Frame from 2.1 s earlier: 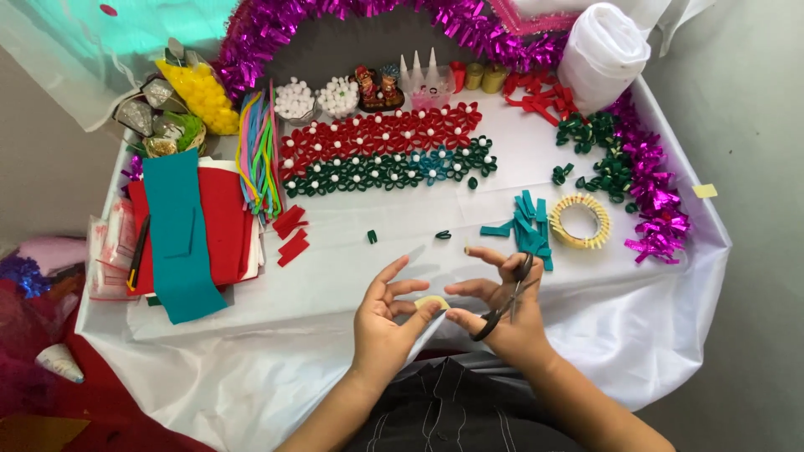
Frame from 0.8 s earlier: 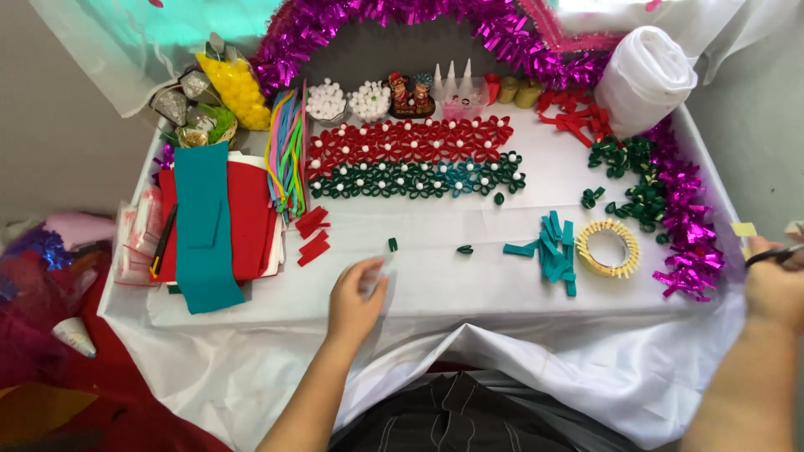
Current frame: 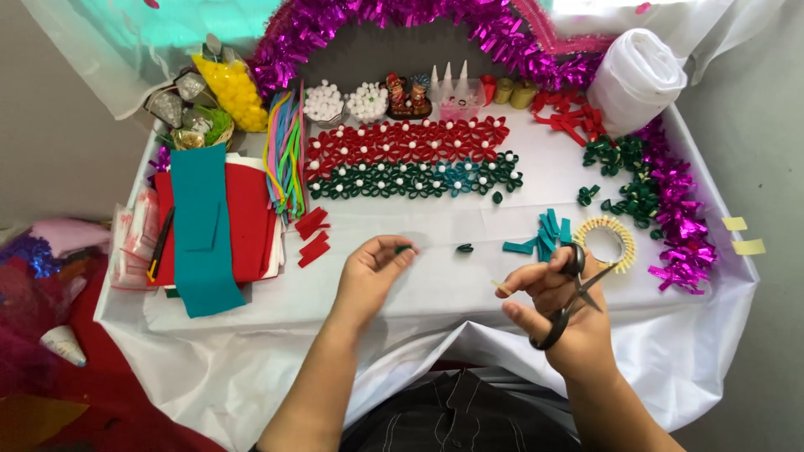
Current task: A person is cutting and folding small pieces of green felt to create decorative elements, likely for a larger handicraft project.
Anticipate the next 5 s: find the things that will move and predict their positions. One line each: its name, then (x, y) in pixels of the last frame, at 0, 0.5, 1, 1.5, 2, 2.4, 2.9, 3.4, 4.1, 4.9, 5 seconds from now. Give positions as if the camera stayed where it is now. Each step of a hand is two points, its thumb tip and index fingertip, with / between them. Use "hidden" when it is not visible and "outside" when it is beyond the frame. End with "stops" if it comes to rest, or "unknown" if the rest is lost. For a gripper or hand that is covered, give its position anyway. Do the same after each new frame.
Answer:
black-handled scissors: (575, 293) (454, 270) (395, 260) (384, 268) stops
small folded green felt piece: (404, 250) (412, 315) (396, 323) (390, 299) (440, 305) (431, 309) (430, 313) (438, 319) (452, 366) (452, 379) (451, 374)
tiny yellow tape piece: (500, 288) (486, 289) (470, 291) (452, 293) (451, 324) (449, 324) (444, 324) (450, 332) (477, 358) (457, 374) (455, 371)
left hand: (412, 254)/(411, 244) (416, 319)/(419, 311) (403, 325)/(403, 314) (394, 304)/(393, 313) (451, 326)/(449, 317) (449, 326)/(444, 319) (439, 323)/(434, 324) (445, 331)/(440, 332) (448, 359)/(449, 353) stops
right hand: (509, 307)/(550, 272) (448, 303)/(465, 240) (412, 262)/(413, 262) (460, 313)/(487, 272) (464, 326)/(491, 294) (465, 332)/(505, 307) (460, 342)/(498, 310) (457, 329)/(459, 336) (479, 359)/(483, 358) (459, 375)/(468, 376) (453, 371)/(463, 368)

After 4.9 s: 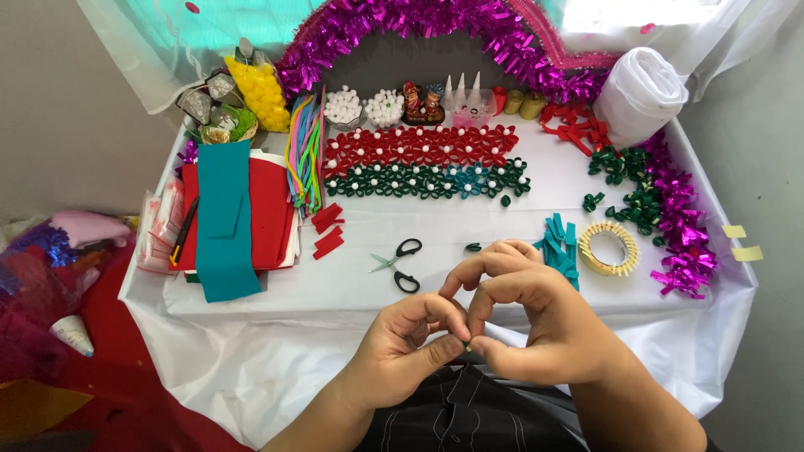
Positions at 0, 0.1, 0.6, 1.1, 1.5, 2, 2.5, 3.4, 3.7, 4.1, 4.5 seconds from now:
small folded green felt piece: (465, 344) (464, 342) (453, 341) (432, 335) (429, 328) (428, 319) (422, 316) (427, 305) (427, 306) (433, 308) (431, 311)
folded green felt petal cluster: (472, 247) (472, 247) (472, 247) (472, 247) (472, 247) (478, 238) (471, 237) (472, 308) (473, 312) (478, 313) (478, 329)
tiny yellow tape piece: (469, 345) (466, 343) (453, 341) (435, 336) (431, 327) (430, 319) (425, 316) (432, 308) (428, 304) (436, 304) (434, 313)
left hand: (460, 339)/(462, 337) (461, 335)/(460, 333) (449, 336)/(443, 335) (430, 329)/(425, 329) (424, 324)/(420, 325) (427, 316)/(417, 316) (417, 311)/(413, 314) (421, 302)/(414, 299) (420, 309)/(415, 309) (434, 331)/(420, 312) (439, 323)/(419, 318)
right hand: (471, 344)/(478, 345) (465, 341)/(474, 339) (455, 338)/(494, 316) (490, 238)/(504, 232) (472, 253)/(467, 237) (473, 244)/(474, 233) (478, 241)/(470, 226) (474, 314)/(465, 297) (477, 314)/(468, 303) (475, 330)/(469, 303) (473, 349)/(468, 321)

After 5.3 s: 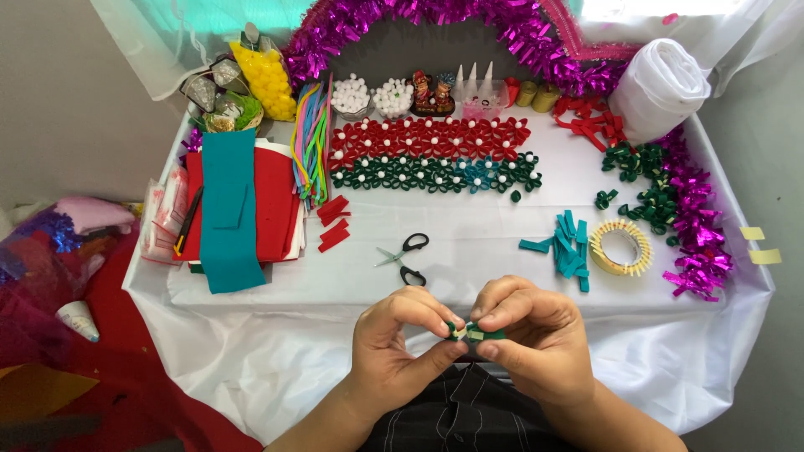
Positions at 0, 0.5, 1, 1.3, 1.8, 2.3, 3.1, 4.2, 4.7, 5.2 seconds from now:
small folded green felt piece: (454, 331) (457, 331) (461, 327) (462, 329) (465, 331) (469, 332) (467, 248) (479, 249) stops
folded green felt petal cluster: (482, 333) (473, 333) (472, 332) (469, 334) (473, 333) (474, 335) (470, 249) (481, 251) stops
left hand: (466, 343)/(442, 334) (466, 347)/(443, 335) (465, 346)/(447, 333) (447, 339)/(442, 329) (457, 343)/(448, 333) (461, 338)/(450, 334) (409, 291)/(391, 251) (52, 407)/(37, 397) unknown
right hand: (478, 350)/(487, 327) (472, 347)/(479, 325) (468, 345)/(472, 326) (466, 343)/(467, 335) (467, 347)/(471, 319) (473, 346)/(471, 328) (471, 253)/(470, 249) unknown

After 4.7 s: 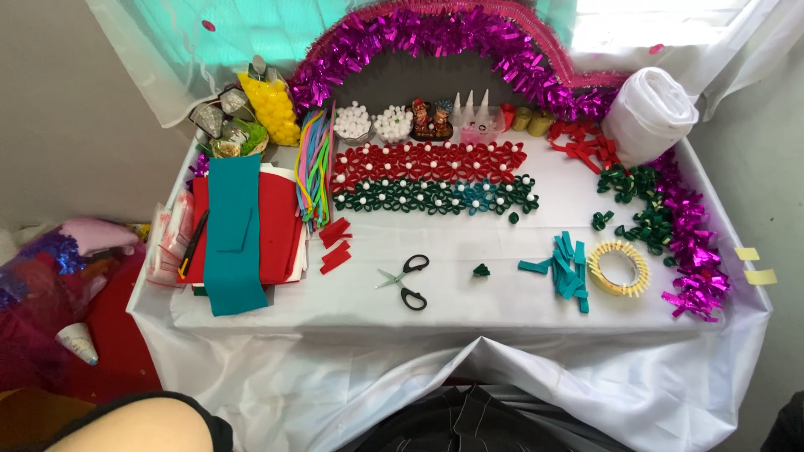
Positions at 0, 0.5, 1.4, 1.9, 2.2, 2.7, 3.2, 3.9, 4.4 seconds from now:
small folded green felt piece: (480, 270) (480, 270) (469, 311) (464, 334) (468, 336) (470, 348) (469, 351) stops
folded green felt petal cluster: (482, 272) (482, 272) (472, 315) (469, 338) (472, 339) (474, 353) (473, 355) stops

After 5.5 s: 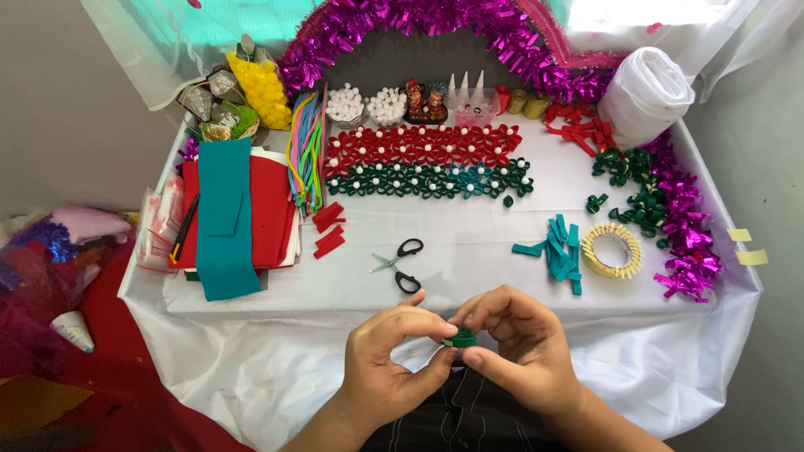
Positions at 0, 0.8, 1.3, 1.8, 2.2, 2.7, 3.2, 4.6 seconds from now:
small folded green felt piece: (460, 335) (457, 333) (454, 333) (455, 336) (454, 335) (456, 333) (459, 328) (339, 241)
folded green felt petal cluster: (462, 340) (460, 337) (456, 337) (457, 339) (456, 337) (459, 337) (462, 331) (340, 242)
left hand: (456, 348)/(450, 332) (450, 345)/(445, 328) (447, 343)/(444, 323) (444, 340)/(442, 337) (448, 343)/(437, 316) (443, 338)/(440, 333) (447, 341)/(438, 318) (340, 245)/(329, 239)
right hand: (467, 352)/(473, 328) (467, 348)/(483, 330) (461, 348)/(473, 333) (458, 349)/(475, 342) (464, 349)/(481, 344) (459, 353)/(480, 331) (466, 345)/(486, 329) (499, 255)/(506, 246)

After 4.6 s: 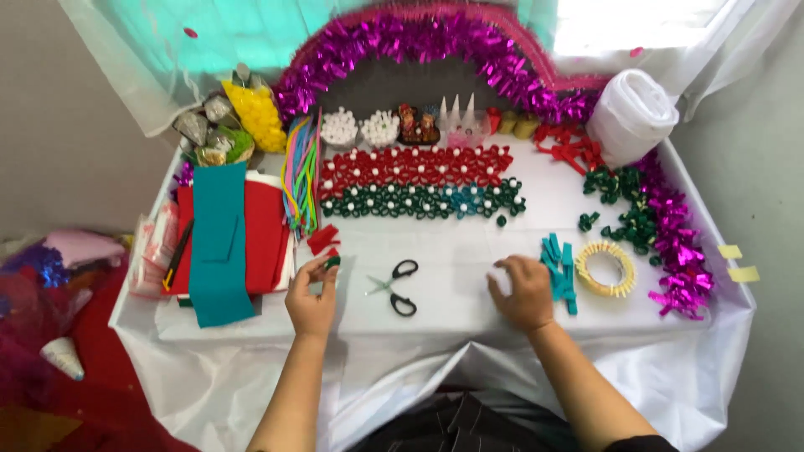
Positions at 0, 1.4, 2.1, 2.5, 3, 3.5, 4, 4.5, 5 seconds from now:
small folded green felt piece: (332, 262) (331, 268) (329, 263) (329, 265) (328, 267) (328, 265) (327, 268) (363, 252) (447, 304)
folded green felt petal cluster: (333, 264) (332, 269) (331, 264) (330, 266) (329, 269) (329, 267) (328, 269) (364, 253) (448, 309)
tape roll fringed with yellow tabs: (605, 269) (605, 269) (605, 269) (602, 265) (587, 263) stops
thin yellow tape tab: hidden hidden hidden hidden hidden hidden (607, 285) (564, 258) (457, 337)
left hand: (333, 267)/(322, 261) (334, 275)/(329, 269) (329, 275)/(324, 264) (329, 274)/(325, 264) (329, 275)/(325, 266) (329, 276)/(323, 267) (329, 275)/(323, 267) (366, 261)/(356, 249) (448, 314)/(444, 308)
right hand: (493, 274)/(498, 265) (494, 277)/(505, 270) (503, 272)/(511, 270) (594, 287)/(607, 269) (606, 289)/(599, 277) (610, 274)/(607, 291) (613, 273)/(611, 282) (572, 257)/(567, 258) (467, 339)/(474, 339)

